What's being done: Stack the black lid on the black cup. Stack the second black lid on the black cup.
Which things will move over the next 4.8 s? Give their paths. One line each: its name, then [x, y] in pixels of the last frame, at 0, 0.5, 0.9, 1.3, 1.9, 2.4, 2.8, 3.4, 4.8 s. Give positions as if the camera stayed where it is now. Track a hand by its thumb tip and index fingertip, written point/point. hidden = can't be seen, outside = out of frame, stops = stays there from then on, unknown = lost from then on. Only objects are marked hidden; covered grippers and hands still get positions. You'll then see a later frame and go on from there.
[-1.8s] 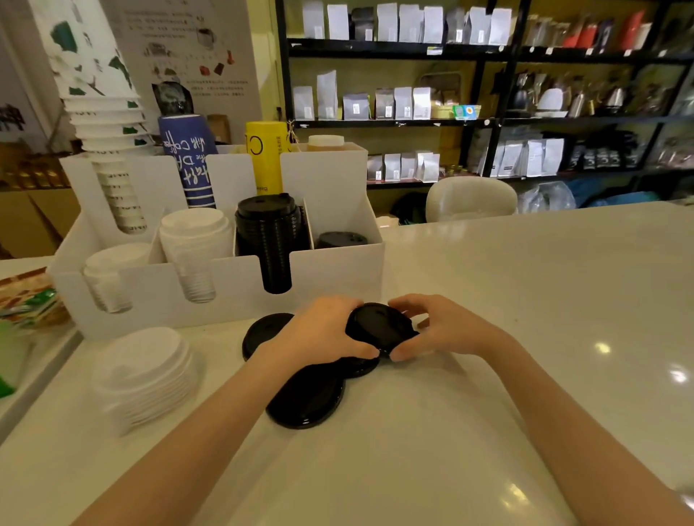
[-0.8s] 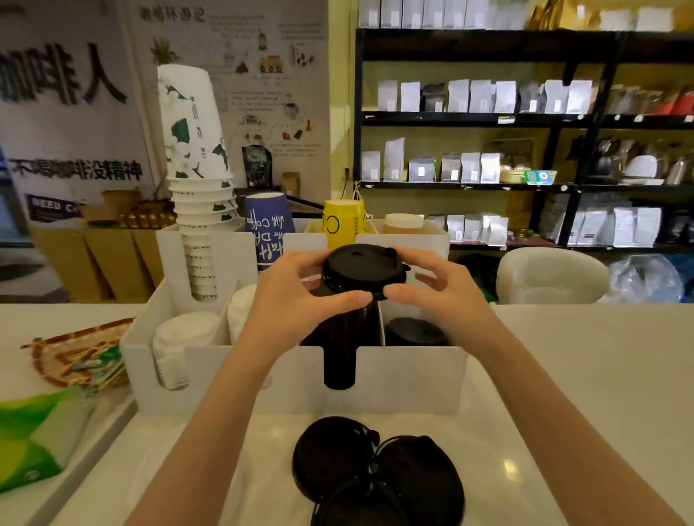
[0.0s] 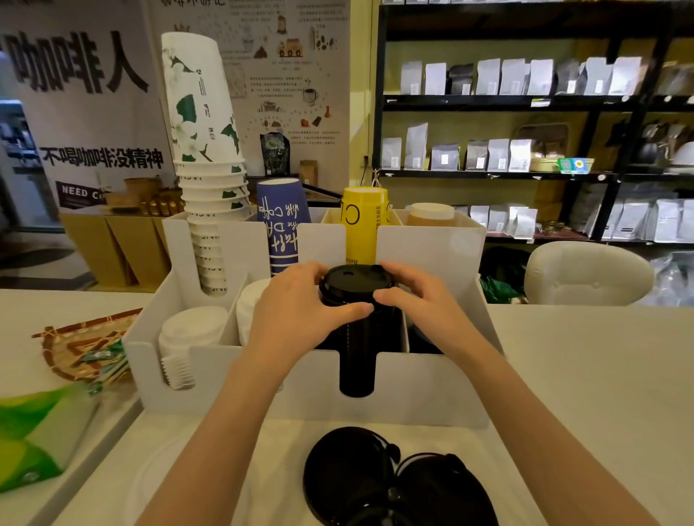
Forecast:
black plastic cup lid: [371, 518] [371, 518] [371, 518] outside [384, 525] [378, 418] [377, 331] [360, 279] [360, 286]
left hand: [375, 300]/[339, 266] [368, 305]/[354, 274] [396, 340]/[382, 276] outside/[406, 492] outside/[377, 496] outside/[376, 396] [404, 386]/[377, 289] [364, 297]/[348, 244] [395, 301]/[384, 254]
right hand: [372, 289]/[371, 258] [367, 296]/[375, 260] [407, 332]/[417, 282] [428, 479]/[413, 431] outside/[384, 501] [398, 439]/[386, 375] [396, 324]/[393, 279] [372, 288]/[382, 248] [388, 328]/[406, 274]

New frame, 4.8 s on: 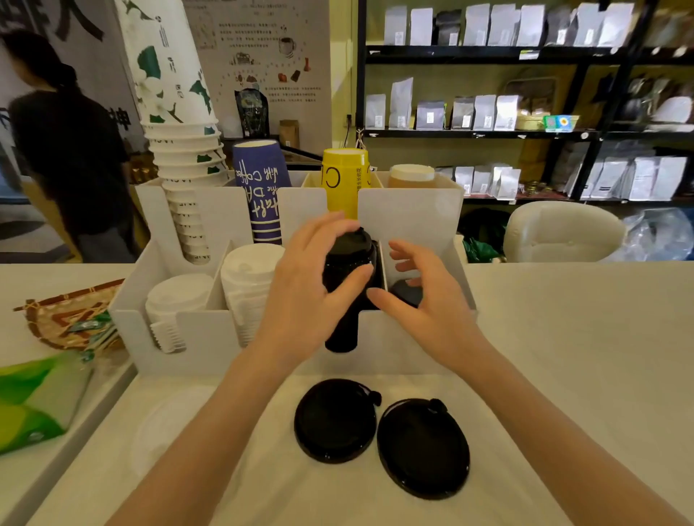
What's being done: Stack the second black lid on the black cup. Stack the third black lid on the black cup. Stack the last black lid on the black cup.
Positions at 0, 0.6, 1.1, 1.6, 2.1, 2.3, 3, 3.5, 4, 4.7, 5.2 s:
black plastic cup lid: [423, 447] [424, 439] [429, 436] [415, 342] [358, 224] [343, 219] [337, 238] stops
black plastic cup lid: [335, 420] [335, 420] [335, 420] [335, 420] [335, 420] [335, 420] [335, 420] [335, 420] [335, 420] [338, 416] [328, 316]
left hand: [374, 261]/[363, 216] [458, 507]/[414, 396] [463, 502]/[426, 402] [433, 394]/[409, 307] [356, 255]/[344, 203] [337, 241]/[328, 196] [329, 261]/[330, 217] [331, 257]/[316, 204] [354, 376]/[324, 301] [363, 453]/[326, 370] [363, 356]/[318, 272]
right hand: [368, 287]/[385, 235] [443, 402]/[431, 376] [452, 416]/[437, 393] [450, 316]/[431, 293] [387, 225]/[385, 191] [365, 231]/[372, 192] [353, 255]/[361, 222] [355, 254]/[366, 216] [371, 327]/[359, 303] [356, 392]/[346, 368] [360, 283]/[347, 263]

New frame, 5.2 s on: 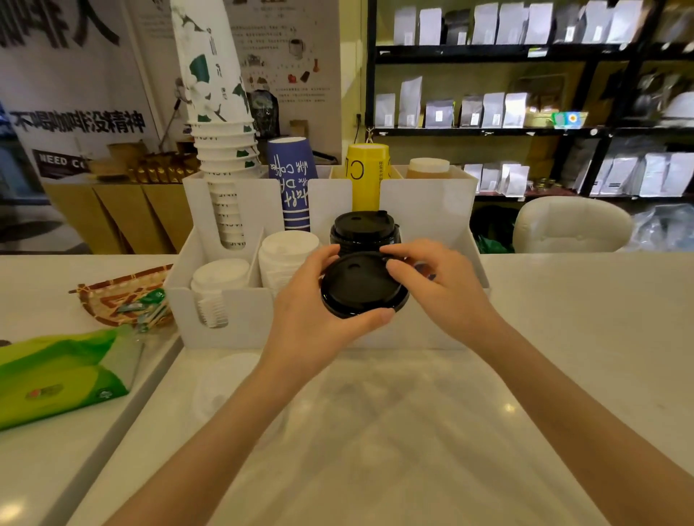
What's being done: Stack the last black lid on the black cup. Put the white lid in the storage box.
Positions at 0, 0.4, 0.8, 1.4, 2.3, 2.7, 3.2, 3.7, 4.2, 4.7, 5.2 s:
black plastic cup lid: [363, 284] [366, 210] [363, 216] stops
stack of white lids: [230, 393] [230, 393] [230, 393] [230, 393] [230, 393] [230, 393] [238, 397] [235, 395] [210, 271] [208, 225] [217, 248]
left hand: [394, 316]/[355, 245] [397, 231]/[348, 177] [392, 231]/[349, 186] [391, 237]/[348, 195] [373, 242]/[342, 195] [275, 341]/[246, 291] [270, 445]/[213, 349] [262, 433]/[212, 347] [236, 306]/[180, 228] [234, 251]/[182, 194] [238, 267]/[201, 222]
right hand: [389, 257]/[376, 242] [392, 192]/[386, 176] [391, 210]/[381, 194] [391, 214]/[382, 202] [388, 214]/[388, 186] [297, 311]/[287, 287] [256, 376]/[249, 357] [255, 379]/[246, 364] [230, 251]/[229, 236] [219, 208]/[218, 208] [228, 226]/[232, 224]

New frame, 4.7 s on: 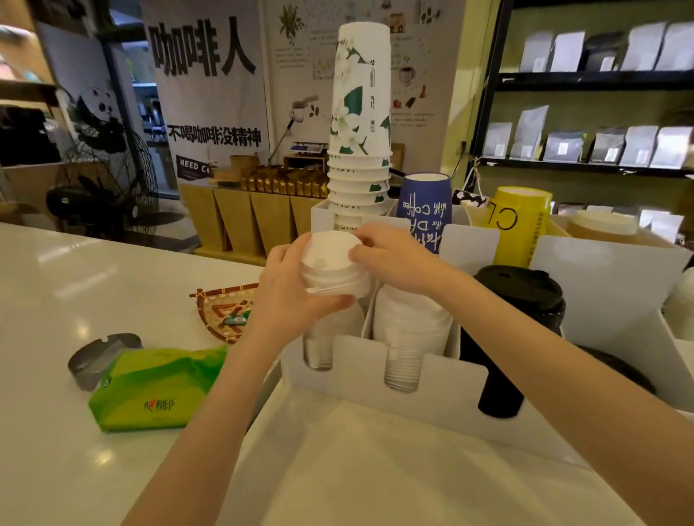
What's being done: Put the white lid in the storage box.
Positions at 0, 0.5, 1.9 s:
stack of white lids: [334, 264] [336, 287] [335, 300]
left hand: [356, 296]/[313, 227] [354, 313]/[323, 256] [337, 331]/[331, 268]
right hand: [349, 247]/[344, 245] [350, 265]/[351, 260] [346, 277]/[364, 284]

